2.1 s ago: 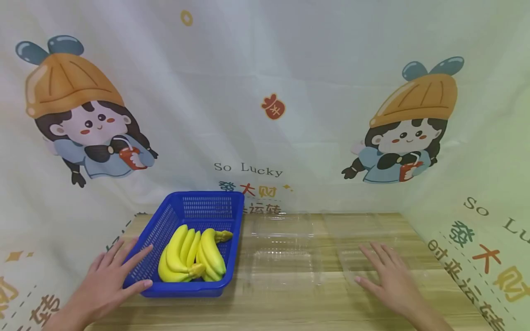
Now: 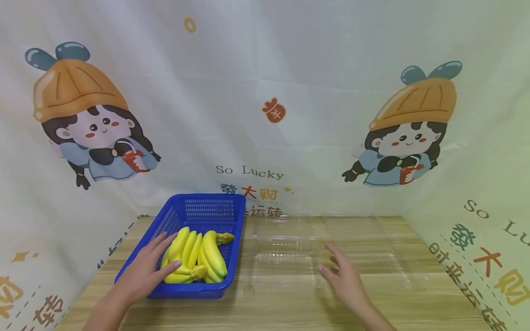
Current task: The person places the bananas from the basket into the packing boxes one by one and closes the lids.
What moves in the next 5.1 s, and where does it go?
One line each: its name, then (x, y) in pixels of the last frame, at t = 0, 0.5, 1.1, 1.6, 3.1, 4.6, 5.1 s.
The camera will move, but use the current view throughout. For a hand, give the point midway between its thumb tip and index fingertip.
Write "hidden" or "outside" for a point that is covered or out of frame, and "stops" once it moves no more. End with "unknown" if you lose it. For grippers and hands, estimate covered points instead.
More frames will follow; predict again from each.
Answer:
large yellow banana bunch: (182, 257) (182, 257) (182, 257) (183, 256) (181, 251) (199, 228) (222, 227)
left hand: (180, 240) (183, 238) (184, 237) (182, 239) (173, 238) (188, 217) (209, 215)

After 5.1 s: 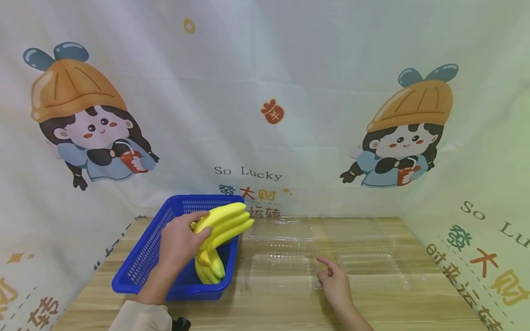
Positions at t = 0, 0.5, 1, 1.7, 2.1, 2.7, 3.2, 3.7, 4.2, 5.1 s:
large yellow banana bunch: (220, 228) (240, 229) (261, 231) (279, 240) (282, 241) (282, 248) (283, 253) (284, 258) stops
left hand: (207, 216) (226, 217) (245, 220) (261, 232) (265, 234) (267, 238) (268, 243) (269, 246) (267, 247) (260, 236)

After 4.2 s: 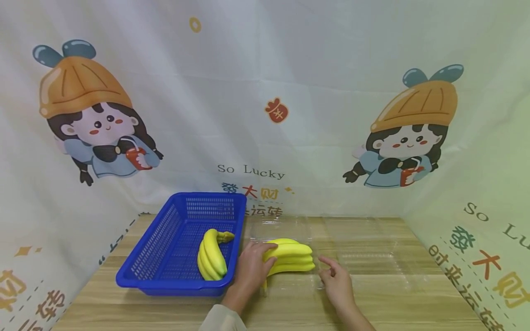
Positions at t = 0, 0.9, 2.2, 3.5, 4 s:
clear plastic clamshell box: (284, 258) (284, 258) (284, 258) (285, 254) (284, 248)
left hand: (269, 245) (263, 234) (253, 230) stops
right hand: (309, 257) (313, 247) (306, 231) stops

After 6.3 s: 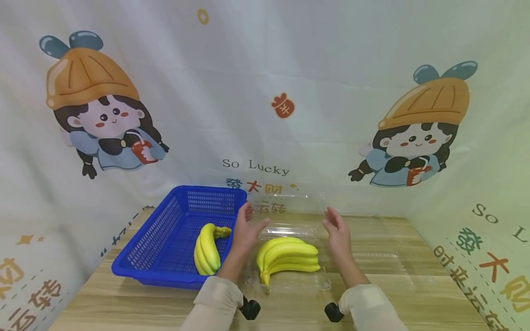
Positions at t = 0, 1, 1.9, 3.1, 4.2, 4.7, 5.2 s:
clear plastic clamshell box: (288, 246) (290, 255) (288, 259) stops
left hand: (253, 207) (253, 219) (256, 238) (250, 257) stops
right hand: (317, 210) (322, 223) (316, 246) (314, 259) stops

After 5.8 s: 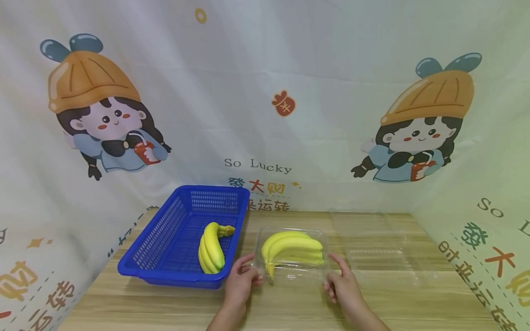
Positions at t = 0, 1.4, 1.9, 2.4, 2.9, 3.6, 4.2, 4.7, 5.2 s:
left hand: (250, 258) (251, 256) (254, 253) (256, 247) (247, 237) (220, 225) (207, 223) stops
right hand: (318, 257) (319, 256) (320, 254) (323, 256) (332, 250) (353, 233) (369, 230) (382, 231) (392, 234)

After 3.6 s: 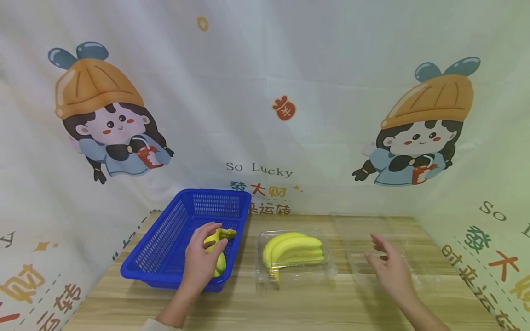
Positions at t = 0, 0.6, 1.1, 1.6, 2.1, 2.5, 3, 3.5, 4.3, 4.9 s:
left hand: (221, 227) (209, 226) (206, 225) (205, 227) (206, 230) (208, 231) stops
right hand: (355, 236) (370, 233) (383, 234) (393, 237) (401, 242) (405, 249) (409, 255) (410, 259) (407, 259) (405, 260)

